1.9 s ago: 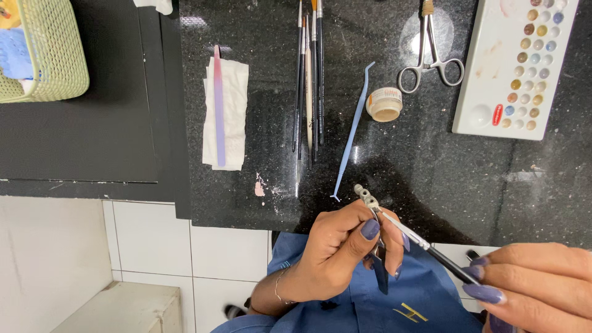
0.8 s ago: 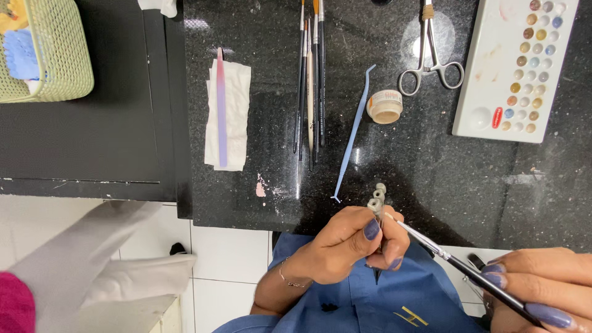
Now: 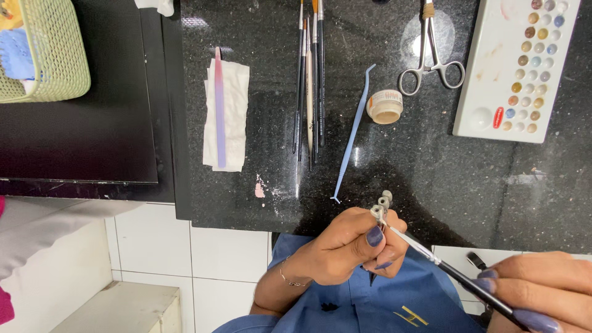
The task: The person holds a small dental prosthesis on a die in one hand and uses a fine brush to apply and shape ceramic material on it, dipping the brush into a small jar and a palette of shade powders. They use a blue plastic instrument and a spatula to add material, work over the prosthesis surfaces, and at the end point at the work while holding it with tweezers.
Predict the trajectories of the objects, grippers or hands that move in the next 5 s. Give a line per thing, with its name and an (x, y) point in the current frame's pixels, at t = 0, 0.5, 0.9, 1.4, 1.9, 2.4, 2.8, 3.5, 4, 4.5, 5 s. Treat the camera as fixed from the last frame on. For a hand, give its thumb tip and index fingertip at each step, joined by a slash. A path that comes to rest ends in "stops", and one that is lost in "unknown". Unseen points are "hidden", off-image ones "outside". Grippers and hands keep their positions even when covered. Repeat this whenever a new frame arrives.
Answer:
three-unit dental bridge: (382, 203) (379, 203) (380, 200) (388, 199) (390, 202) (390, 196) (397, 195) (397, 197) (398, 204) (397, 205) (394, 198)
fine black-handled brush: (459, 277) (456, 279) (466, 273) (468, 280) (472, 283) (493, 272) (465, 267) (469, 277) (471, 280) (473, 280) (499, 267)
metal tweezers: (375, 259) (368, 256) (368, 249) (374, 248) (383, 229) (385, 220) (382, 224) (382, 225) (384, 229) (383, 230) (382, 221)
left hand: (373, 234)/(376, 265) (367, 233)/(379, 260) (368, 225)/(382, 256) (374, 224)/(387, 254) (380, 226)/(392, 261) (378, 214)/(394, 249) (375, 210)/(382, 249) (374, 212)/(387, 249) (376, 218)/(399, 249) (376, 220)/(403, 242) (372, 211)/(388, 249)
right hand: (492, 274)/(494, 276) (494, 287)/(496, 282) (486, 291)/(480, 280) (488, 275)/(493, 281) (497, 294)/(499, 291) (494, 281)/(511, 294) (494, 288)/(494, 281) (491, 273)/(496, 279) (485, 279)/(495, 287) (487, 274)/(501, 288) (488, 275)/(501, 280)

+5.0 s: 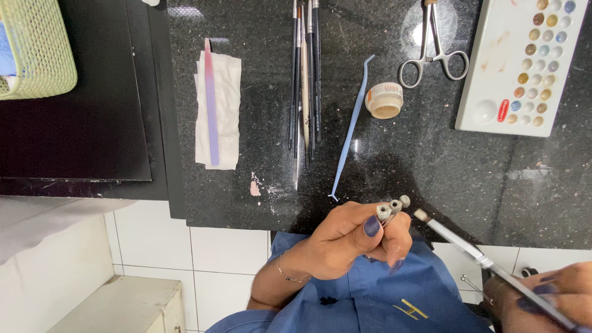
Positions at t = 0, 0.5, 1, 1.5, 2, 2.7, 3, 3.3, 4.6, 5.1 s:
three-unit dental bridge: (394, 206) (376, 172) (350, 154) (364, 206) (400, 256) (320, 197) (325, 188) (333, 195) (382, 236) (382, 240)
fine black-handled brush: (504, 275) (506, 204) (478, 192) (512, 281) (502, 318) (493, 231) (489, 229) (512, 250) (449, 287) (450, 288)
metal tweezers: (381, 231) (365, 206) (353, 181) hidden hidden (344, 236) (347, 240) (352, 231) hidden hidden
left hand: (370, 223)/(388, 260) (350, 195)/(376, 229) (340, 170)/(377, 193) (362, 206)/(377, 215) (393, 245)/(398, 242) (335, 215)/(373, 211) (336, 220)/(372, 216) (350, 217)/(380, 215) (395, 251)/(413, 240) (394, 252)/(411, 243)
right hand: (492, 282)/(506, 289) (488, 207)/(495, 205) (446, 165)/(448, 161) (513, 233)/(515, 233) (525, 248)/(524, 246) (475, 197)/(470, 192) (471, 201)/(470, 195) (535, 279)/(549, 275) outside/(498, 318) outside/(498, 316)

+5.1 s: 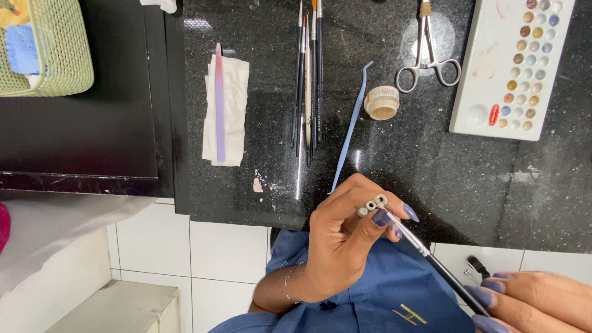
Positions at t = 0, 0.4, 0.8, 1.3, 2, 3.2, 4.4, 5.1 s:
three-unit dental bridge: (372, 205) (370, 205) (370, 206) (365, 207) (365, 177) (365, 157) (347, 189) (376, 221)
fine black-handled brush: (441, 271) (445, 273) (445, 275) (447, 277) (502, 318) (456, 210) (453, 282) (444, 288)
metal tweezers: hidden hidden hidden hidden (376, 203) (355, 187) (355, 214) (383, 247)
left hand: (383, 213)/(399, 210) (382, 214)/(398, 210) (379, 214)/(396, 211) (375, 216)/(392, 213) (376, 200)/(398, 201) (359, 200)/(378, 164) (351, 219)/(380, 223) (380, 254)/(398, 266)
right hand: (485, 322)/(486, 295) (484, 321)/(485, 294) (486, 325)/(486, 300) (479, 318)/(484, 301) (492, 306)/(510, 295) (436, 204)/(450, 188) (457, 278)/(470, 281) (446, 308)/(466, 301)

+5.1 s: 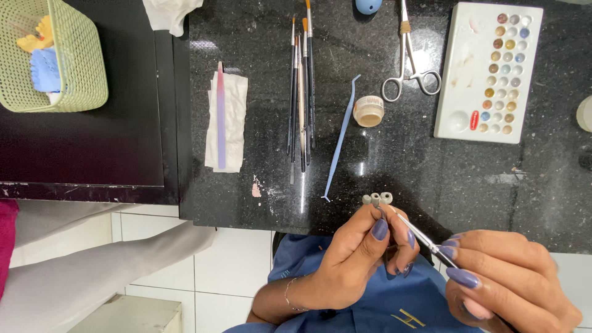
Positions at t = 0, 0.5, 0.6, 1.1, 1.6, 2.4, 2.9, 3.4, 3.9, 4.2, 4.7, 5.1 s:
three-unit dental bridge: (376, 198) (376, 201) (376, 201) (376, 203) (379, 205) (390, 269) (387, 268) (386, 266) (386, 266) (385, 264) stops
fine black-handled brush: (446, 261) (442, 261) (447, 266) (441, 262) (441, 268) (463, 327) (460, 327) (460, 325) (458, 322) (460, 323) (461, 319) (474, 322)
metal tweezers: (384, 222) (384, 224) (384, 224) (383, 226) (384, 227) (377, 255) (375, 255) (375, 253) (375, 254) (373, 251) stops
left hand: (381, 228)/(400, 241) (379, 228)/(396, 243) (379, 226)/(396, 241) (376, 226)/(393, 245) (377, 226)/(393, 243) (383, 250)/(391, 243) (378, 249)/(387, 243) (378, 246)/(385, 241) (378, 245)/(385, 241) (379, 245)/(384, 239) (376, 242)/(381, 238) (373, 242)/(380, 237)
right hand: (449, 281)/(468, 271) (454, 286)/(468, 273) (453, 289)/(466, 274) (455, 293)/(463, 277) (452, 299)/(459, 282) (483, 320)/(496, 319) (468, 329)/(489, 322) (470, 322)/(484, 317) (472, 314)/(490, 316) (475, 329)/(486, 317) (469, 317)/(487, 317) (474, 294)/(494, 316)

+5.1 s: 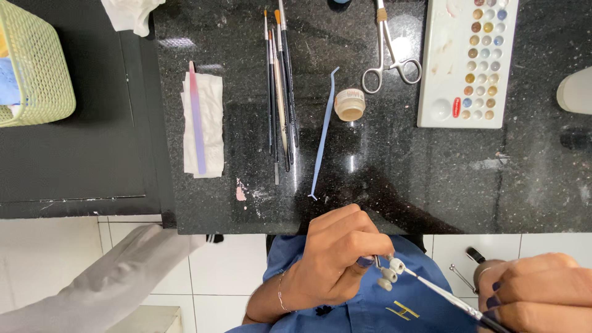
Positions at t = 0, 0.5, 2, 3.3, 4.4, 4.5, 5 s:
three-unit dental bridge: (390, 275) (389, 277) (382, 275) (380, 273) (355, 199) (356, 199) (357, 206)
fine black-handled brush: (481, 317) (480, 313) (467, 312) (456, 318) (431, 268) (425, 265) (418, 267)
metal tweezers: (376, 262) (376, 263) (368, 262) (368, 260) (362, 218) (363, 219) (363, 223)
left hand: (379, 253)/(385, 246) (381, 253)/(385, 248) (372, 253)/(377, 248) (373, 250)/(378, 247) (358, 229)/(380, 231) (362, 229)/(383, 235) (364, 230)/(382, 243)
right hand: (480, 288)/(501, 309) (480, 278)/(505, 314) (462, 298)/(489, 306) (475, 319)/(487, 306) (435, 275)/(454, 287) (430, 274)/(445, 282) (427, 276)/(437, 280)

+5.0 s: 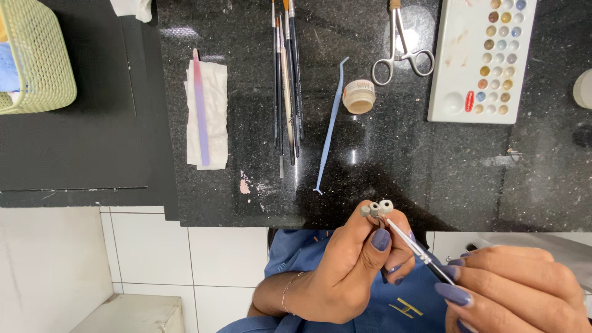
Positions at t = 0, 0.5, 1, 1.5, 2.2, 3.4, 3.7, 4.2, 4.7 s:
three-unit dental bridge: (376, 208) (376, 210) (375, 211) (373, 211) (349, 188) (348, 205) (347, 204) (352, 216) (355, 215)
fine black-handled brush: (438, 273) (445, 276) (441, 276) (449, 276) (448, 269) (435, 279) (472, 287) (442, 285) (445, 289)
metal tweezers: (382, 227) (382, 228) (381, 229) (379, 228) (363, 245) (345, 246) (344, 246) (345, 244) (348, 242)
left hand: (385, 234)/(402, 248) (385, 236)/(398, 250) (384, 235)/(403, 248) (380, 236)/(397, 249) (354, 218)/(381, 227) (336, 228)/(371, 249) (334, 229)/(363, 251) (332, 232)/(353, 269) (335, 232)/(355, 265)
right hand: (448, 283)/(460, 288) (454, 284)/(467, 295) (457, 290)/(467, 292) (460, 282)/(477, 294) (456, 279)/(475, 292) (444, 283)/(462, 294) (456, 270)/(480, 282) (454, 291)/(471, 304) (451, 291)/(467, 296)

